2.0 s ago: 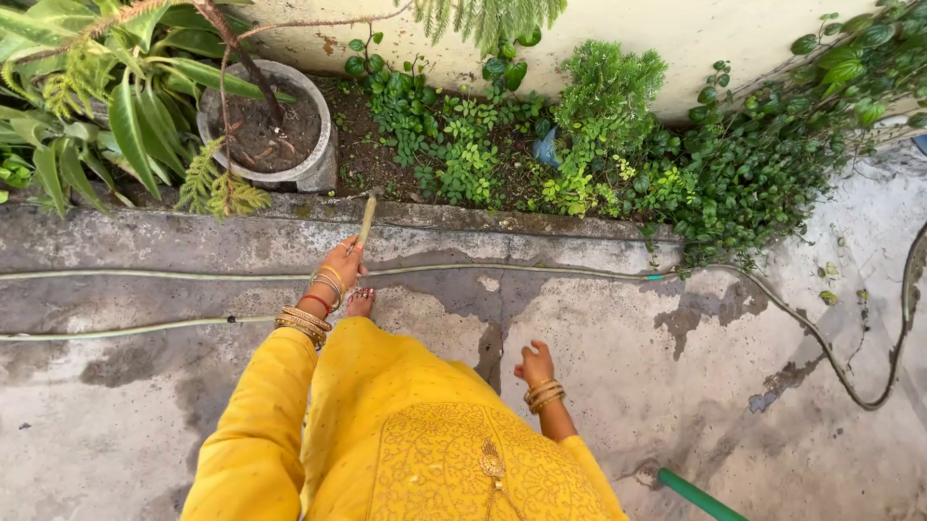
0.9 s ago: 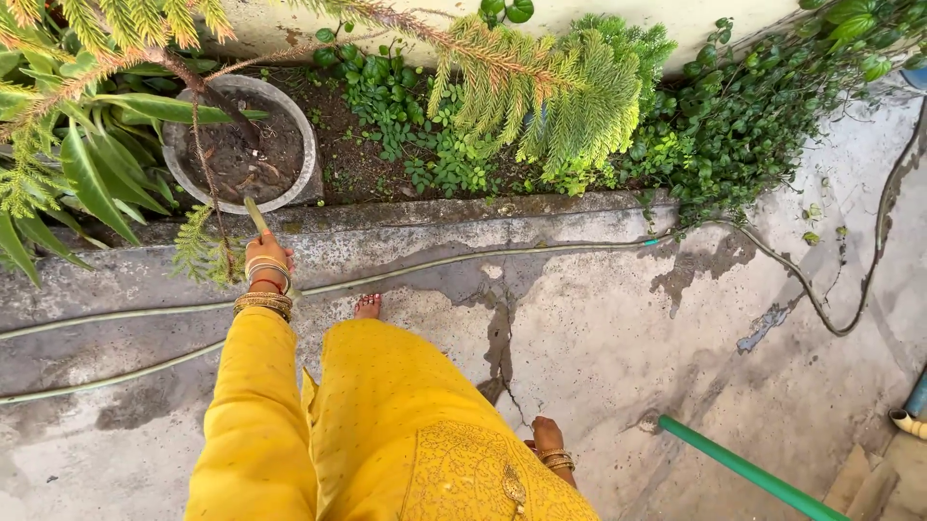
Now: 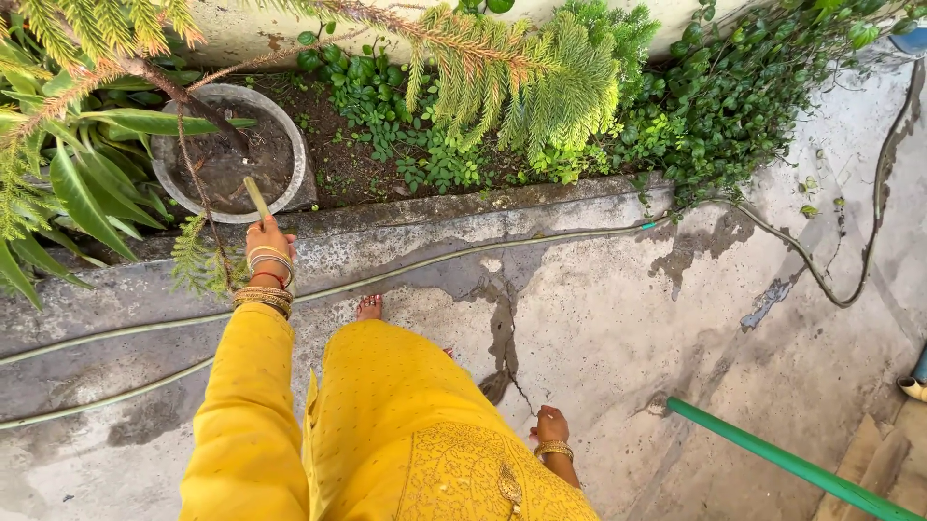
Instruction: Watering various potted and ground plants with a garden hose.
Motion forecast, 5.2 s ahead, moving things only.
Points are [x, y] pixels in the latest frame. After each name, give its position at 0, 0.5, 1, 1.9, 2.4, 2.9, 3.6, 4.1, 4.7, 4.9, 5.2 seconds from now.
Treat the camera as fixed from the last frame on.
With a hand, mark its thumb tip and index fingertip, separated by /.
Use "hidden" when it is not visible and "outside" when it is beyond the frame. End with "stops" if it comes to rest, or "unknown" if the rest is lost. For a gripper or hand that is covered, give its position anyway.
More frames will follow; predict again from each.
pale green garden hose: [262, 210] [262, 194] [254, 235] [311, 241] [262, 267] [321, 311] [513, 400] [587, 488] outside [704, 520] [779, 479]
left hand: [267, 212]/[272, 220] [267, 207]/[275, 208] [279, 239]/[265, 233] [368, 306]/[363, 332] [308, 331]/[311, 358] [334, 351]/[333, 380] [465, 443]/[452, 446] [544, 505]/[535, 516] outside [616, 518]/outside [687, 479]/[673, 498]
right hand: [541, 405]/[541, 406] [317, 212]/[323, 177] [198, 169]/[195, 133] [58, 10]/[86, 65] outside [106, 94]/[46, 46] [506, 302]/[484, 281] [628, 373]/[615, 362] outside [915, 481]/[924, 475] outside

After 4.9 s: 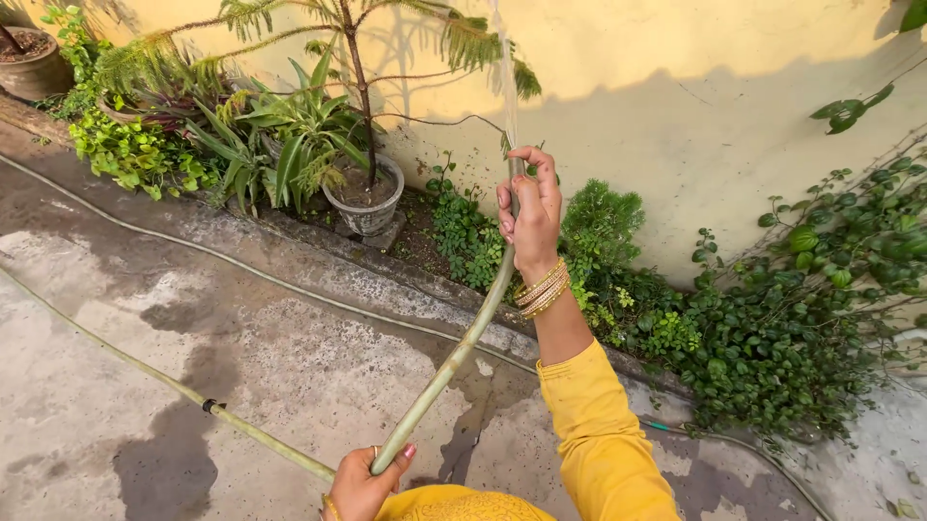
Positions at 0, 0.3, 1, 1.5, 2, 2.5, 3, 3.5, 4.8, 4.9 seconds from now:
pale green garden hose: [455, 362] [530, 348] [509, 271] [464, 203] [494, 155] [509, 172] [529, 201] [525, 184] [511, 107] [512, 99]
left hand: [408, 453]/[403, 474] [495, 447]/[477, 476] [486, 319]/[496, 347] [450, 251]/[464, 274] [477, 203]/[491, 227] [499, 214]/[508, 241] [516, 243]/[515, 273] [509, 239]/[517, 265] [484, 168]/[498, 195] [485, 158]/[500, 185]
right hand: [519, 176]/[513, 155] [562, 150]/[553, 129] [499, 111]/[486, 95] [428, 54]/[415, 35] outside [485, 44]/[477, 35] [512, 86]/[504, 77] [515, 47]/[502, 30] outside outside

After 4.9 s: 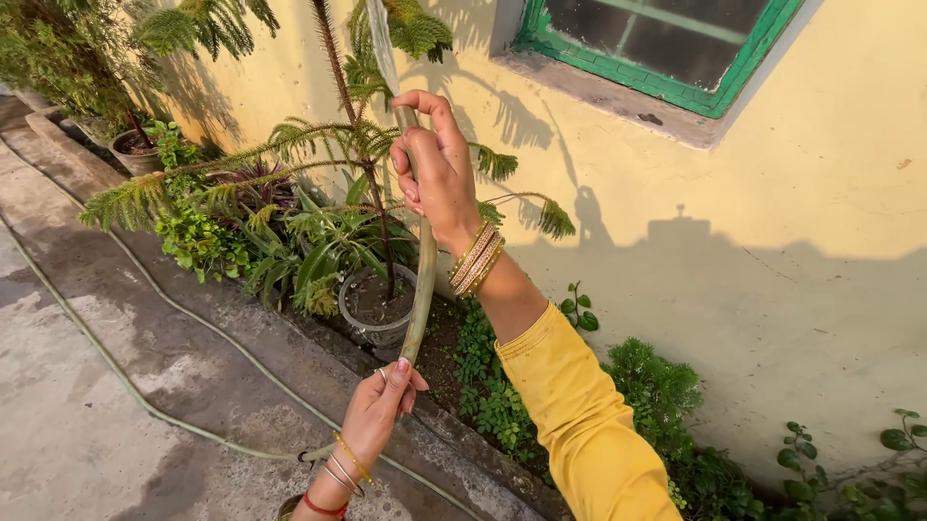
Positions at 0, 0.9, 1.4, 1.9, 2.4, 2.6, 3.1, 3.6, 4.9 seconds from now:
pale green garden hose: [419, 318] [485, 194] [489, 178] [462, 195] [412, 209] [407, 214] [441, 210] [456, 202] [417, 195]
left hand: [400, 364]/[421, 392] [457, 251]/[478, 245] [460, 235]/[475, 216] [441, 260]/[458, 243] [398, 276]/[418, 257] [394, 277]/[414, 257] [417, 270]/[436, 251] [427, 264]/[447, 247] [398, 258]/[417, 238]
right hand: [410, 132]/[395, 108] outside outside outside outside/[346, 20] outside/[346, 31] outside/[431, 24] outside/[454, 19] outside/[368, 1]

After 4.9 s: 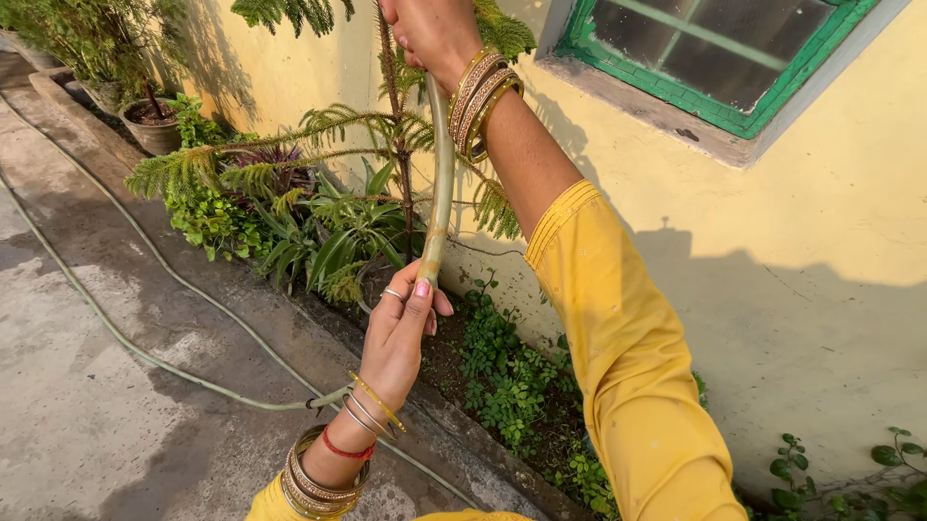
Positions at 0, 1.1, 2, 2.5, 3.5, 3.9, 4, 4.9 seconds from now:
pale green garden hose: [439, 220] [451, 228] [479, 232] [481, 232] [490, 209] [491, 211] [492, 211] [453, 194]
left hand: [422, 285]/[439, 264] [431, 290]/[447, 267] [459, 289]/[475, 268] [460, 290]/[475, 271] [468, 268]/[482, 247] [470, 269]/[483, 246] [469, 270]/[483, 250] [424, 251]/[439, 228]
right hand: outside/[394, 22] [420, 6]/[425, 47] [497, 20]/[503, 55] [490, 21]/[482, 40] [512, 9]/[512, 35] [504, 6]/[506, 33] [497, 7]/[495, 37] outside/[479, 26]

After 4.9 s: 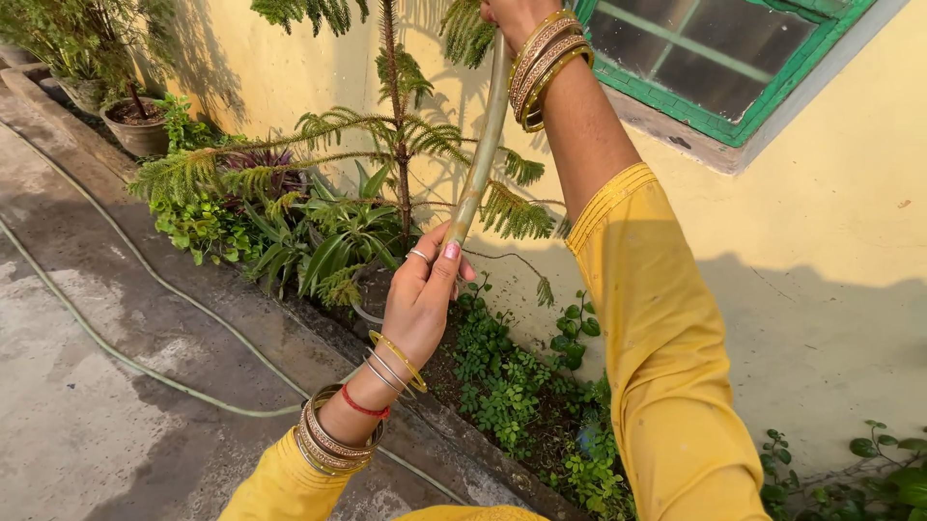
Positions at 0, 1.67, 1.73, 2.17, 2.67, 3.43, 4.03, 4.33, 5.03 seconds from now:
pale green garden hose: [472, 191] [575, 92] [572, 89] [563, 80] [532, 84] [523, 96] [537, 79] [522, 103] [515, 171]
left hand: [453, 250]/[465, 226] [553, 140]/[548, 120] [552, 136]/[547, 118] [547, 126]/[541, 110] [534, 118]/[537, 102] [520, 133]/[529, 119] [523, 122]/[527, 112] [522, 135]/[526, 120] [503, 219]/[511, 204]

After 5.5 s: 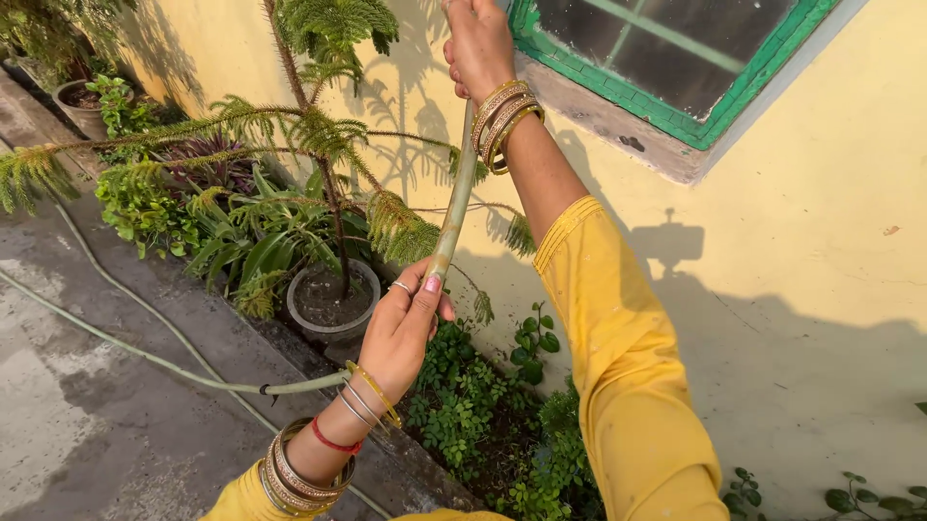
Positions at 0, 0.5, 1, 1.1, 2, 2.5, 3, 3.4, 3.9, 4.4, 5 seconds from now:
pale green garden hose: [453, 221] [442, 251] [439, 359] [484, 397] [614, 484] [598, 479] [589, 472] [584, 460] [567, 454] [564, 457] [487, 515]
left hand: [434, 282]/[449, 261] [421, 315]/[438, 292] [411, 412]/[423, 390] [452, 444]/[462, 427] [563, 513]/[572, 497] [551, 516]/[559, 498] [541, 511]/[552, 490] [537, 505]/[548, 483] [523, 499]/[535, 475] [522, 502]/[533, 477] outside
right hand: outside/[449, 17] [406, 36]/[392, 42] [424, 174]/[408, 167] [485, 233]/[469, 221] [702, 359]/[696, 341] [670, 336]/[664, 318] [650, 315]/[641, 298] [638, 301]/[629, 282] [614, 282]/[603, 266] [602, 283]/[589, 266] [543, 389]/[537, 374]

